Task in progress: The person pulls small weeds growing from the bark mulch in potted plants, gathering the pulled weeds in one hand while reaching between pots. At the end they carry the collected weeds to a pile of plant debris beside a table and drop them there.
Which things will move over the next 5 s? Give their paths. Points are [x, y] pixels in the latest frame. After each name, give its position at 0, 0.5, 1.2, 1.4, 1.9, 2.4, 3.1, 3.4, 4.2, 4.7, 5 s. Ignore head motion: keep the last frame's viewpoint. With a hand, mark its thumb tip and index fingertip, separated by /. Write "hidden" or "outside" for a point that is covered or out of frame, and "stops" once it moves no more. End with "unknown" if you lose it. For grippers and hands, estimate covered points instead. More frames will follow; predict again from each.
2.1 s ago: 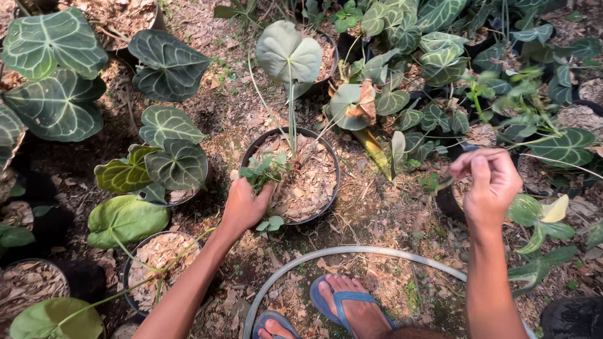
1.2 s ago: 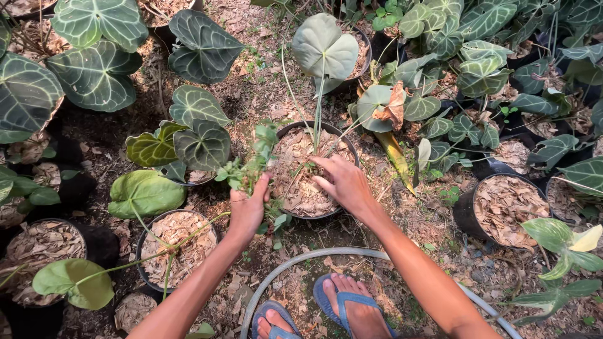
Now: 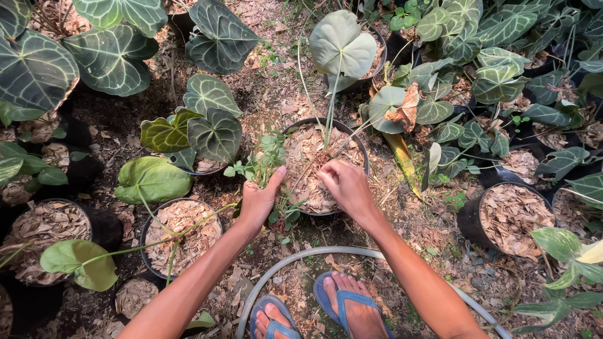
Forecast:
bunch of green weeds: [263, 164] [276, 159] [280, 163] [284, 169] [264, 168] [259, 153] [254, 146] [248, 141] [219, 130] [209, 124] [201, 126]
left hand: [283, 171]/[282, 182] [290, 169]/[297, 184] [295, 178]/[298, 177] [301, 190]/[306, 186] [271, 184]/[278, 182] [276, 174]/[280, 167] [294, 178]/[288, 158] [283, 174]/[283, 163] [252, 159]/[253, 152] [245, 150]/[248, 148] [242, 146]/[244, 149]
right hand: [317, 176]/[322, 178] [287, 195]/[289, 187] [357, 107]/[356, 103] [331, 85]/[341, 85] [325, 116]/[334, 103] [326, 152]/[326, 132] [335, 163]/[330, 135] [397, 114]/[360, 119] [362, 102]/[370, 66] [350, 93]/[351, 62] [317, 80]/[319, 63]

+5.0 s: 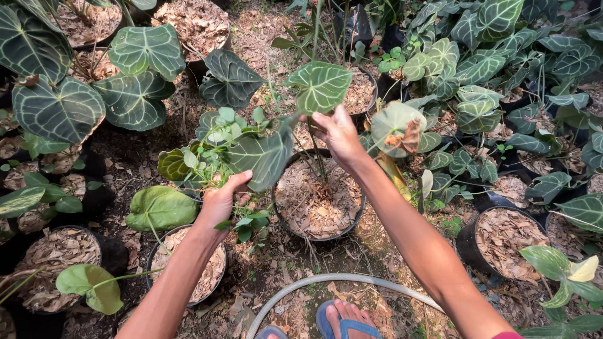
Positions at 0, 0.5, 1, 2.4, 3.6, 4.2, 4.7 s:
bunch of green weeds: [209, 156] [207, 157] [209, 156] [264, 190] [347, 91] [263, 111] [286, 129]
black pot with long-stemmed anthurium: [318, 195] [316, 194] [318, 194] [343, 153] stops
long yellow-brown dead leaf: [394, 176] [394, 176] [394, 176] [394, 200] [381, 103] [282, 95] [334, 116]
left hand: [246, 175]/[248, 178] [239, 174]/[236, 175] [237, 174]/[233, 178] [279, 216]/[282, 217] [379, 115]/[364, 131] [292, 122]/[293, 139] [302, 158]/[303, 154]
right hand: [316, 115]/[317, 100] [348, 169]/[347, 155] [351, 215]/[361, 199] [397, 239]/[392, 233] [433, 270]/[436, 260] [323, 239]/[313, 215] [368, 225]/[371, 227]

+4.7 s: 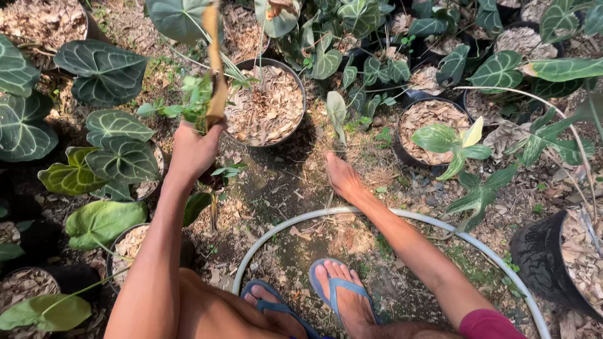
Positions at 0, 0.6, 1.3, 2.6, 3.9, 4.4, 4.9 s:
bunch of green weeds: [193, 102] [217, 115] [232, 122] [217, 138] [212, 122] stops
long yellow-brown dead leaf: [216, 71] [253, 93] [271, 103] [209, 106] [197, 78] [196, 76] [200, 80]
left hand: [222, 124]/[224, 120] [238, 139]/[221, 138] [253, 146]/[242, 142] [244, 132]/[240, 142] [243, 136]/[253, 139] stops
right hand: [327, 164]/[331, 165] [330, 192]/[334, 188] [408, 203]/[409, 212] [361, 182]/[369, 162] [325, 145]/[334, 124] [345, 139]/[349, 133] [333, 123]/[330, 122]

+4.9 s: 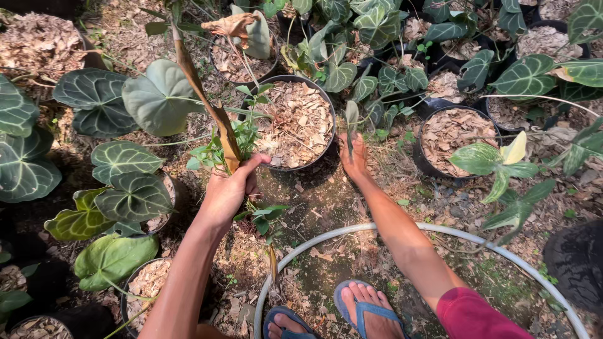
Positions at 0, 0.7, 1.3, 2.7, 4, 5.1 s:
right hand: [342, 133]/[339, 132] [356, 144]/[362, 127] [360, 146]/[364, 138] [372, 175]/[368, 162] [348, 146]/[349, 144] [367, 186]/[368, 186]

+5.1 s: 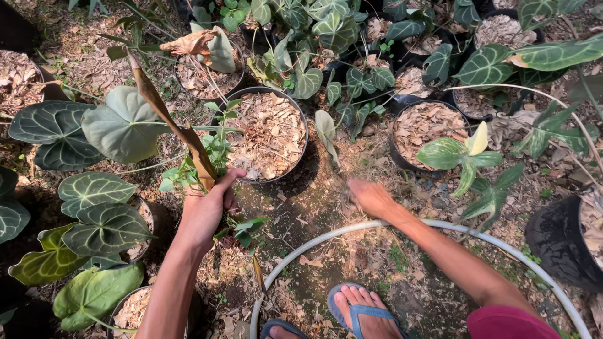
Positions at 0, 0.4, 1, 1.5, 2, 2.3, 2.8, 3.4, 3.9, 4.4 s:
long yellow-brown dead leaf: [175, 126] [174, 125] [165, 123] [165, 128] [170, 123] [178, 121] [174, 121] [171, 122] [174, 123] [191, 117]
right hand: [353, 186]/[354, 186] [361, 157]/[360, 146] [344, 155]/[340, 151] [339, 145]/[340, 143] [342, 178]/[347, 181] [343, 155]/[355, 143] [353, 177]/[351, 182] [361, 173]/[358, 164] [377, 160]/[383, 153] [350, 216]/[345, 215]

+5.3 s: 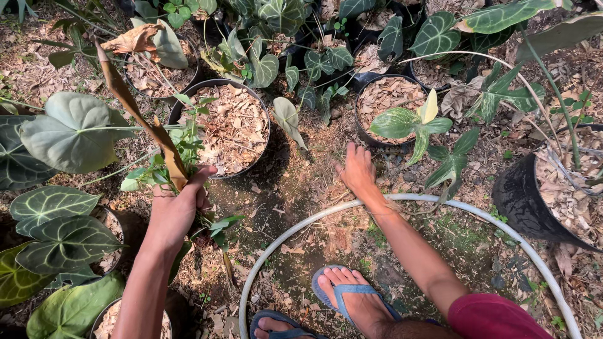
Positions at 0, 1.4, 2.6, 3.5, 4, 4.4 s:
bunch of green weeds: [173, 163] [174, 162] [219, 160] [195, 158] [177, 148] [177, 148]
long yellow-brown dead leaf: [146, 122] [155, 118] [227, 123] [195, 150] [160, 135] [167, 135]
left hand: [206, 173]/[216, 172] [213, 170]/[216, 178] [251, 166]/[256, 176] [228, 177]/[232, 180] [217, 175]/[212, 178] [220, 179]/[215, 181]
right hand: [334, 164]/[352, 143] [324, 161]/[321, 157] [324, 157]/[321, 159] [299, 183]/[278, 170] [364, 240]/[382, 229] [367, 218]/[372, 223]

